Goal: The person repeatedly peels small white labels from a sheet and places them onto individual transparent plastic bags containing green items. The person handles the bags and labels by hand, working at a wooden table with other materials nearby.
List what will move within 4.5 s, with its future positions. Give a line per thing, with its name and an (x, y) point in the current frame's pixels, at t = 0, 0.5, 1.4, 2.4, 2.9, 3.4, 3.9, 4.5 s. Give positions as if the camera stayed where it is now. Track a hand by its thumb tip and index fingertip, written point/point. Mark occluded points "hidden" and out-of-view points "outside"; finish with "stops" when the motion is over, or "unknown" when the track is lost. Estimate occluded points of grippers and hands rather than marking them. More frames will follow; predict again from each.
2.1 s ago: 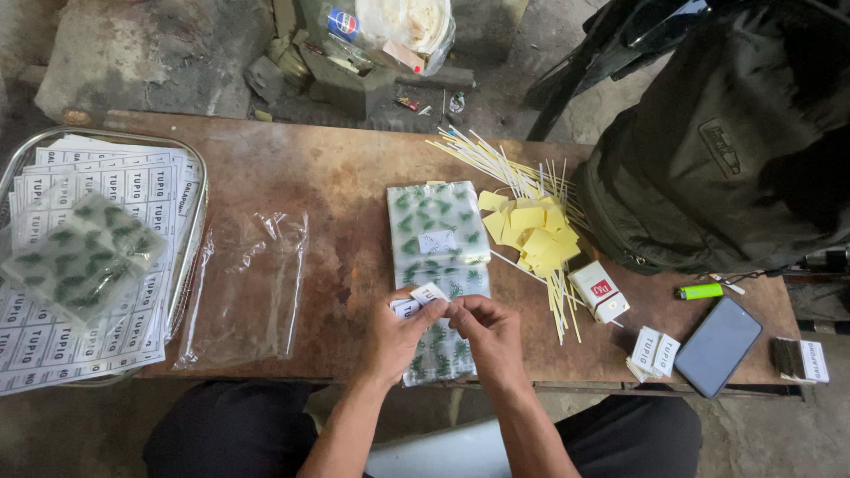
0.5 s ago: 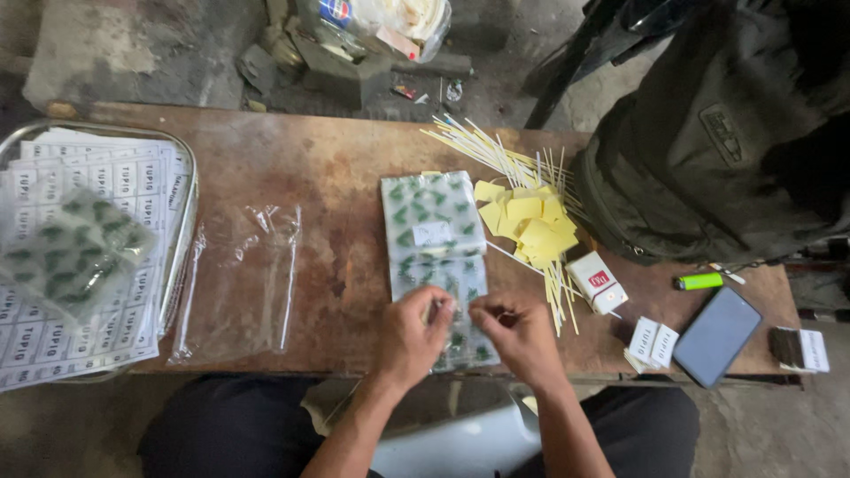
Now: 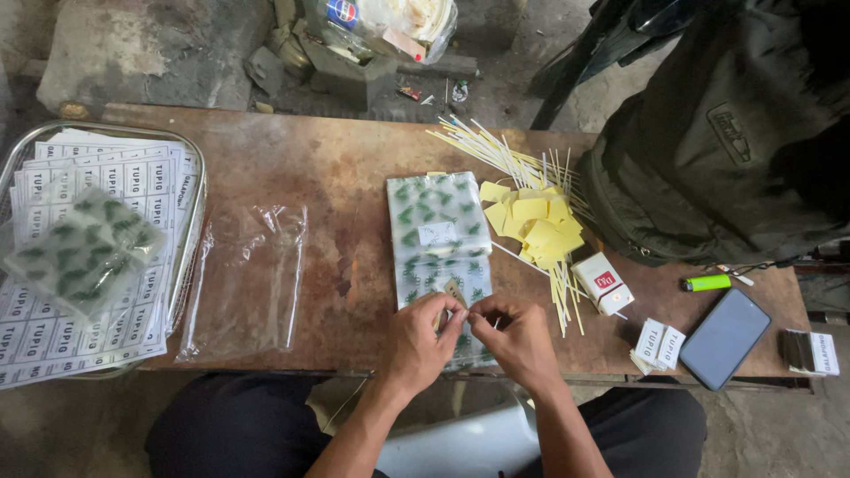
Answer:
small stack of white labels: (440, 320) (429, 318) hidden (371, 294) (401, 302) (420, 310) (440, 324) (441, 325)
white TUPIG label: (458, 312) (447, 316) (443, 295) (439, 232) stops
white TUPIG label: hidden hidden hidden hidden (436, 284) (452, 292) (466, 319) (471, 319)
clear bag with green leaf print: (448, 308) (448, 308) (448, 308) (439, 222) stops
left hand: (464, 313)/(458, 311) (448, 308)/(443, 309) (437, 297)/(427, 302) (374, 287)/(374, 255) (434, 296)/(427, 284) (458, 307)/(463, 305) (478, 323)/(477, 324) (480, 321)/(470, 317)
right hand: (475, 317)/(473, 317) (538, 288)/(532, 287) (458, 292)/(467, 289) (440, 299)/(460, 250) (456, 315)/(453, 305) (469, 316)/(464, 313) (479, 321)/(479, 318) (477, 320)/(479, 330)

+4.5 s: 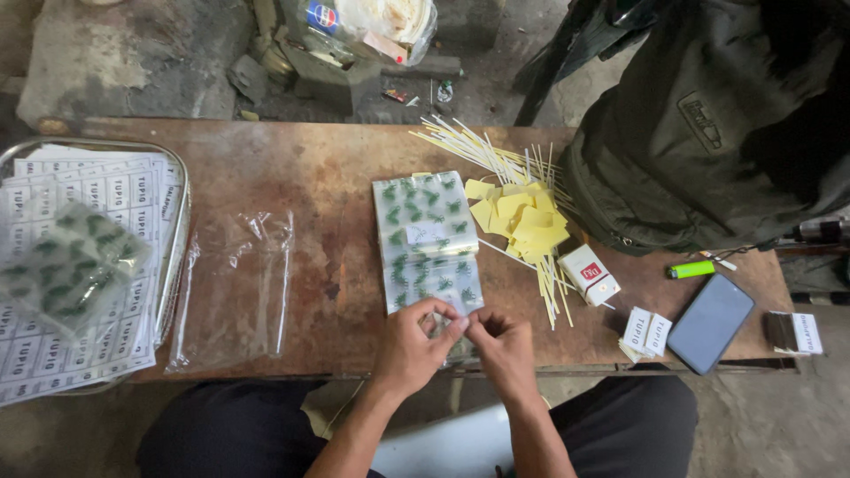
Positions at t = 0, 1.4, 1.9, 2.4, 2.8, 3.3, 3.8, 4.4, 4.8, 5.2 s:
small stack of white labels: (429, 325) hidden hidden hidden (351, 289) (379, 301) (399, 312) (390, 309) (394, 307) (431, 321)
white TUPIG label: (458, 319) (440, 312) (428, 298) (420, 236) stops
white TUPIG label: hidden hidden hidden hidden hidden (402, 280) (428, 298) (433, 290) (433, 292) (450, 314)
clear bag with green leaf print: (433, 300) (433, 300) (433, 300) (424, 325) (417, 222) stops
left hand: (467, 320)/(458, 316) (443, 314)/(433, 315) (425, 298)/(412, 301) (403, 300)/(395, 295) (355, 280)/(352, 256) (410, 291)/(412, 286) (438, 306)/(438, 305) (432, 298)/(409, 281) (419, 291)/(420, 299) (451, 308)/(440, 309)
right hand: (467, 319)/(469, 329) (452, 313)/(455, 306) (443, 291)/(453, 287) (446, 300)/(458, 311) (437, 291)/(442, 263) (429, 307)/(424, 297) (445, 304)/(441, 305) (452, 307)/(451, 313) (523, 284)/(512, 293) (452, 322)/(459, 312)

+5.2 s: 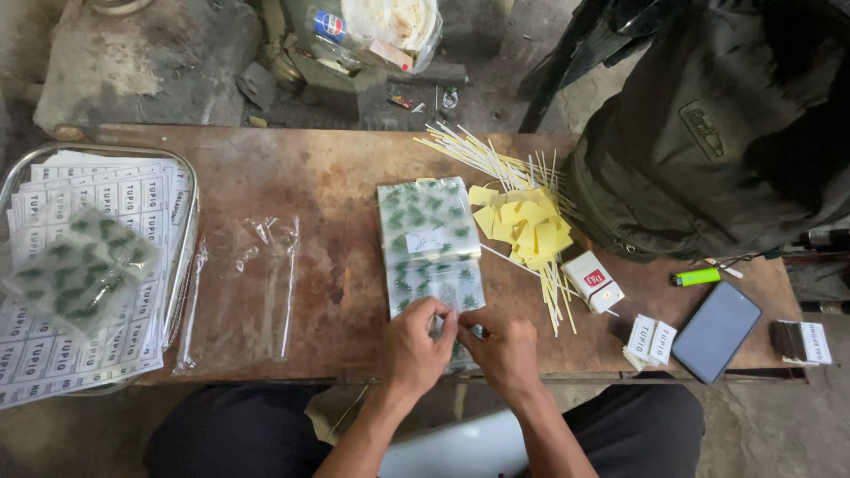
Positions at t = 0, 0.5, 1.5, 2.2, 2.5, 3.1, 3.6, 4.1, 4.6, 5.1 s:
small stack of white labels: (436, 325) (407, 316) (358, 300) (386, 312) (405, 321) hidden hidden hidden hidden hidden
white TUPIG label: (454, 319) (434, 305) (424, 238) stops
white TUPIG label: hidden hidden hidden (418, 299) (434, 308) (442, 301) (417, 287) (438, 316) (435, 305) (430, 300)
clear bag with green leaf print: (437, 309) (437, 309) (431, 222) (424, 221) stops
yellow label backing: hidden hidden hidden hidden hidden hidden (533, 261) (502, 256) stops
left hand: (455, 313)/(444, 313) (425, 306)/(413, 312) (361, 293)/(357, 267) (427, 302)/(427, 297) (443, 316)/(439, 310) (445, 308)/(421, 297) (408, 293)/(401, 300) (439, 312)/(429, 319) (425, 302)/(411, 303) (424, 302)/(409, 310)
right hand: (456, 326)/(463, 317) (448, 301)/(455, 300) (447, 289)/(454, 258) (440, 310)/(438, 308) (453, 309)/(450, 310) (457, 317)/(456, 322) (528, 278)/(519, 289) (446, 326)/(452, 321) (452, 305)/(457, 306) (446, 295)/(456, 294)

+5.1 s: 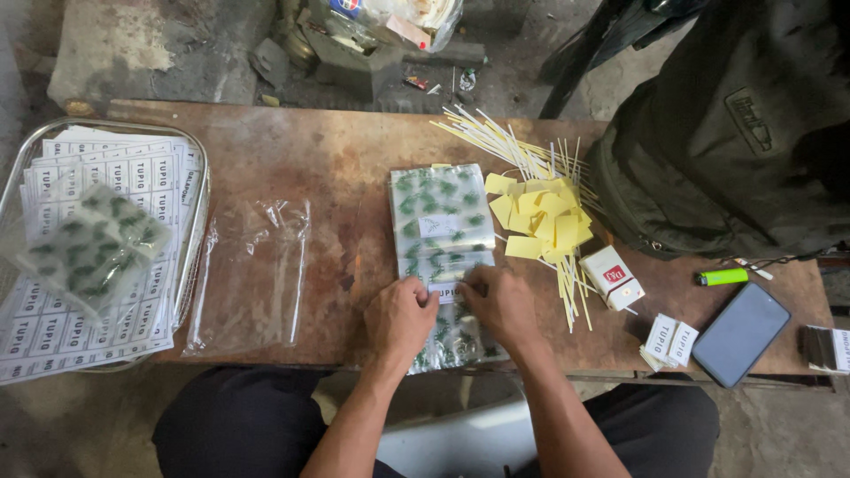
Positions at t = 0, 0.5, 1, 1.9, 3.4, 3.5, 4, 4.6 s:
small stack of white labels: hidden hidden (381, 284) (425, 322) hidden hidden hidden hidden
white TUPIG label: (444, 292) (439, 226) stops
white TUPIG label: hidden hidden (398, 267) (451, 310) (452, 299) (455, 297) (440, 290) (446, 297)
clear bag with green leaf print: (449, 313) (434, 209) stops
left hand: (437, 293)/(422, 300) (413, 270)/(412, 273) (402, 277)/(409, 258) (464, 312)/(462, 308) (454, 303)/(444, 282) (466, 309)/(463, 307) (439, 292)/(435, 297) (445, 295)/(442, 298)
right hand: (460, 287)/(470, 286) (452, 320)/(467, 324) (441, 317)/(440, 299) (470, 313)/(469, 310) (470, 317)/(467, 321) (474, 315)/(471, 319) (537, 290)/(530, 292) (522, 287)/(522, 282)

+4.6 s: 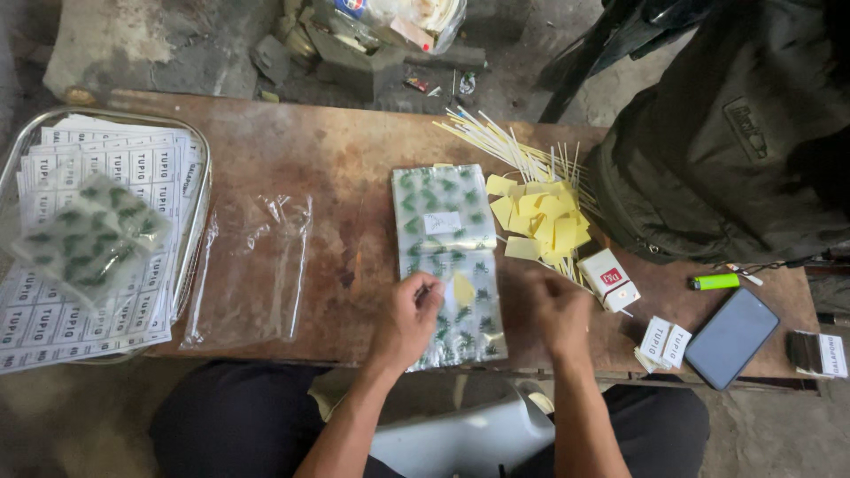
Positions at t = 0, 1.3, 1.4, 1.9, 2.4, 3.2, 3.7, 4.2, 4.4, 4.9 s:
small stack of white labels: hidden hidden hidden hidden hidden (393, 283) (398, 298) (421, 308) (436, 319) (422, 307)
white TUPIG label: (446, 295) (463, 289) (458, 293) (451, 295) (448, 291) (443, 229) stops
white TUPIG label: hidden hidden hidden hidden hidden hidden (431, 286) (446, 299) (459, 309) (447, 298)
clear bag with green leaf print: (456, 308) (456, 308) (456, 308) (456, 308) (450, 315) (443, 213) stops
left hand: (446, 292)/(443, 295) (458, 304)/(451, 304) (460, 304)/(453, 306) (443, 295)/(433, 298) (422, 325)/(419, 300) (404, 277)/(409, 260) (435, 295)/(429, 290) (464, 310)/(460, 307) (473, 309)/(465, 304) (463, 304)/(456, 304)
right hand: (521, 285)/(521, 280) (463, 315)/(469, 306) (464, 315)/(470, 305) (467, 293)/(473, 290) (464, 282)/(481, 277) (458, 303)/(455, 292) (455, 310)/(452, 304) (471, 312)/(467, 308) (475, 310)/(472, 307) (471, 316)/(473, 322)

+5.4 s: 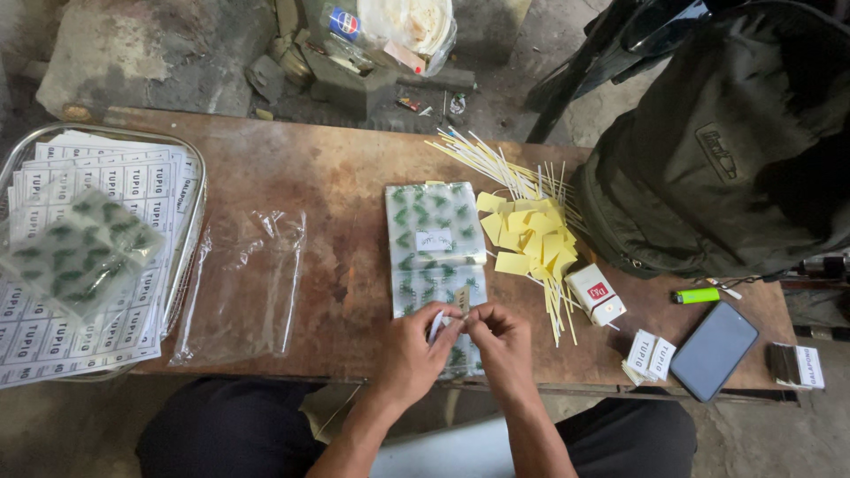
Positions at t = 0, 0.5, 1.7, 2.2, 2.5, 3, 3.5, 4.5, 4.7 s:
small stack of white labels: (436, 327) (436, 328) hidden hidden hidden (376, 295) hidden hidden hidden
white TUPIG label: (458, 303) (462, 318) (439, 309) (435, 305) (437, 305) (440, 252) (432, 240) stops
white TUPIG label: hidden hidden hidden hidden hidden hidden (413, 304) (444, 319) (441, 305)
clear bag with green leaf print: (441, 319) (441, 319) (441, 319) (441, 319) (432, 330) (437, 238) (432, 226) stops
yellow label backing: hidden hidden (413, 308) (412, 307) (400, 313) (394, 329) hidden hidden hidden
left hand: (459, 324)/(455, 318) (460, 329)/(455, 328) (433, 307)/(415, 313) (423, 312)/(413, 304) (412, 316)/(402, 309) (374, 272)/(411, 259) (436, 298)/(446, 294) (466, 319)/(448, 324) (456, 314)/(439, 290)
right hand: (472, 321)/(467, 323) (467, 329)/(471, 337) (457, 308)/(459, 308) (451, 299)/(468, 288) (450, 300)/(466, 291) (428, 313)/(428, 299) (441, 317)/(437, 313) (462, 322)/(463, 326) (466, 323)/(465, 329)

